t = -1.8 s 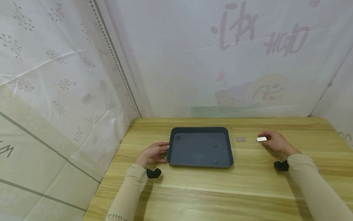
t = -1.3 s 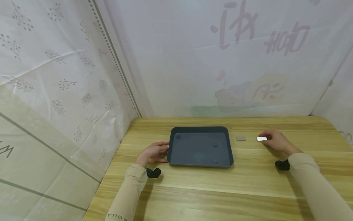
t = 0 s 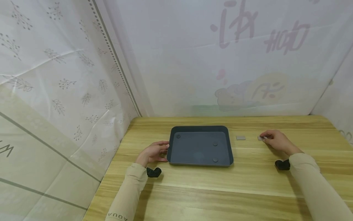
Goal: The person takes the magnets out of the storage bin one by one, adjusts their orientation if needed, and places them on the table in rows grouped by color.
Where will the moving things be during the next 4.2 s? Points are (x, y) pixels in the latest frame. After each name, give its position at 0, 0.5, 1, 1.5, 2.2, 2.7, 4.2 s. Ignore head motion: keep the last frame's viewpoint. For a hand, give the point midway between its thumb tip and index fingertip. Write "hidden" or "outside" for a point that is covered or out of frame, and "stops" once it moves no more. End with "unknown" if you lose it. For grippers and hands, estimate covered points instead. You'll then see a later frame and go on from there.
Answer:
right hand: (258, 138) (258, 139) (258, 138) (256, 131) (224, 136) (213, 150) (211, 161)

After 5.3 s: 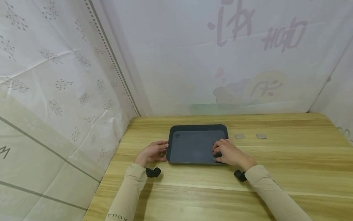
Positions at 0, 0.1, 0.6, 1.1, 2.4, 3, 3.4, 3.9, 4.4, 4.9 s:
dark round magnet: hidden hidden hidden (214, 157) (213, 153) (213, 153) (213, 153) (213, 151) (214, 149) (216, 145)

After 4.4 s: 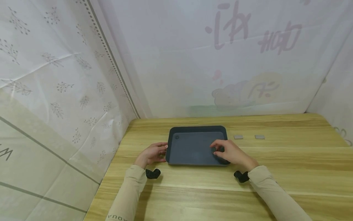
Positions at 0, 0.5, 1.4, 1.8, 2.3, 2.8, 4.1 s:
dark round magnet: (213, 150) (215, 146) (225, 142) (232, 140) (237, 138) (238, 140) (237, 143)
right hand: (208, 152) (211, 148) (220, 143) (226, 141) (232, 139) (233, 141) (233, 144)

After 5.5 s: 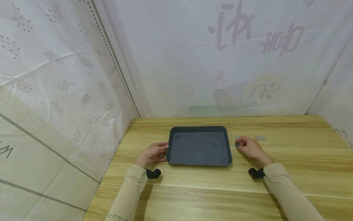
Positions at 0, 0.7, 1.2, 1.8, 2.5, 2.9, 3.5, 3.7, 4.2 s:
right hand: (233, 146) (233, 146) (233, 146) (231, 141) (217, 138) (212, 141) (210, 146) stops

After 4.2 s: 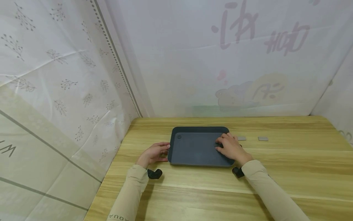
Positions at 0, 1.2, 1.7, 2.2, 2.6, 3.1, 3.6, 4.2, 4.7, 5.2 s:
right hand: (211, 147) (212, 148) (212, 148) (212, 148) (212, 149) (212, 149) (212, 148) (211, 145) (212, 142) (215, 141)

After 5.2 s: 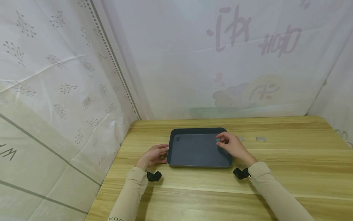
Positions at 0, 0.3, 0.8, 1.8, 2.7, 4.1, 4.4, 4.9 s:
dark round magnet: (218, 140) (220, 139) (232, 138) (248, 139) (249, 143) (247, 146) stops
right hand: (213, 141) (215, 141) (226, 139) (243, 139) (243, 144) (242, 147) stops

